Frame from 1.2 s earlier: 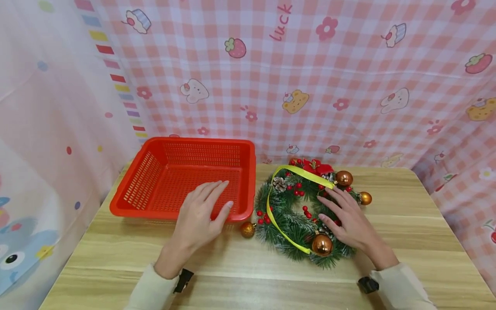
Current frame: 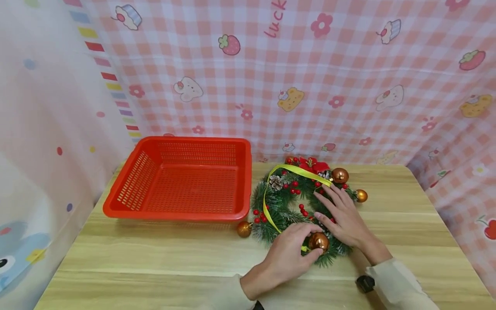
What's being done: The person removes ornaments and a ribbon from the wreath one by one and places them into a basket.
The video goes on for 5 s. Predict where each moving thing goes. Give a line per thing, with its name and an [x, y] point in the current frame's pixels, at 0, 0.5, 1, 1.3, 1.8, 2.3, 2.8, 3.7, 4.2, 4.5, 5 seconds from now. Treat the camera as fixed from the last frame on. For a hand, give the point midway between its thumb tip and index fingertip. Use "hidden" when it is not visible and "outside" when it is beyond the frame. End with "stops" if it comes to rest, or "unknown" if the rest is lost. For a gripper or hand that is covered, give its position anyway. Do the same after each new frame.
large shiny copper ball ornament: [319, 243] [319, 242] [311, 230] [305, 226] [298, 215] [311, 219] [300, 205] [290, 202] [294, 198] [289, 196] [282, 192]
left hand: [318, 236] [322, 236] [311, 222] [304, 216] [296, 203] [308, 205] [297, 193] [288, 189] [292, 187] [287, 186] [280, 183]

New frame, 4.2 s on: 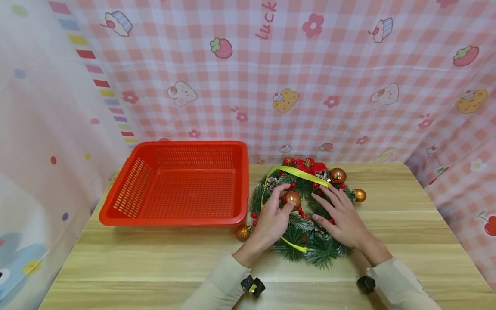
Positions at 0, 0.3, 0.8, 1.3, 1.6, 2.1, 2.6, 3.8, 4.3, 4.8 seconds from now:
large shiny copper ball ornament: [291, 200] [286, 198] [277, 195] [243, 188] [219, 188] [208, 188] [202, 186] [193, 198] stops
left hand: [289, 189] [285, 188] [277, 185] [246, 179] [224, 179] [211, 180] [206, 177] [250, 193] stops
right hand: [309, 203] [309, 203] [309, 203] [309, 203] [309, 203] [309, 203] [309, 203] [312, 203] [320, 199] [320, 197]

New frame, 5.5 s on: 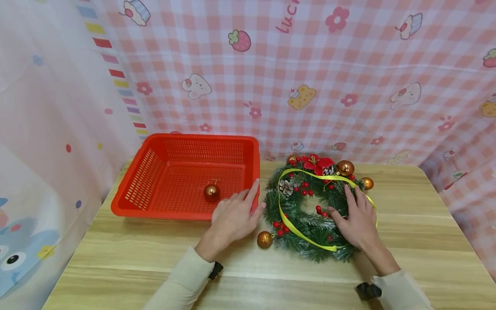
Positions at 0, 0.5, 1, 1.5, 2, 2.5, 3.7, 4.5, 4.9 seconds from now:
small textured gold ball ornament: [264, 239] [272, 248] [271, 247] [280, 253] [281, 254] [282, 255] [280, 251] stops
left hand: [260, 190] [260, 190] [260, 189] [260, 189] [263, 193] [282, 240] [285, 248] [290, 242] [290, 237]

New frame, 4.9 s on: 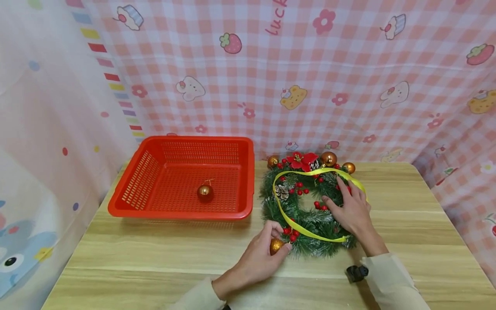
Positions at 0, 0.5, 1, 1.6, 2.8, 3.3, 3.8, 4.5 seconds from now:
small textured gold ball ornament: [276, 246] [276, 243] [277, 242] [278, 240] [273, 227] [244, 202] [222, 185] [222, 186]
left hand: [285, 234] [283, 237] [285, 235] [285, 234] [283, 222] [256, 197] [234, 182] [233, 182]

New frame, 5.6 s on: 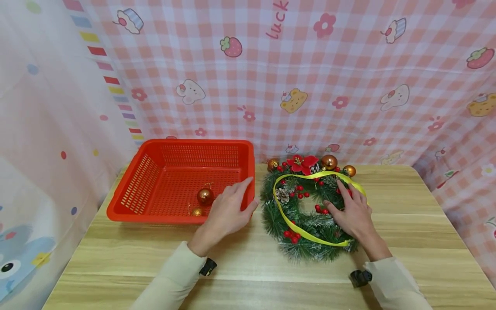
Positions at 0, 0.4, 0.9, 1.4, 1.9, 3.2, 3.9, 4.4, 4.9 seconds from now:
right hand: [326, 187] [325, 187] [339, 188] [326, 197] [325, 198] [330, 196] [333, 197] [332, 191] [336, 183]

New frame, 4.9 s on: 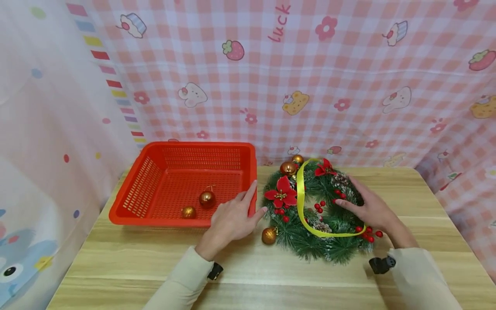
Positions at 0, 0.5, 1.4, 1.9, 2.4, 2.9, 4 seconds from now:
green Christmas wreath with yellow ribbon: [316, 211] [315, 212] [316, 211] [322, 214] [327, 215] [326, 214] [324, 211]
right hand: [339, 186] [321, 207] [301, 212] [313, 219] [325, 221] [352, 210] [339, 193]

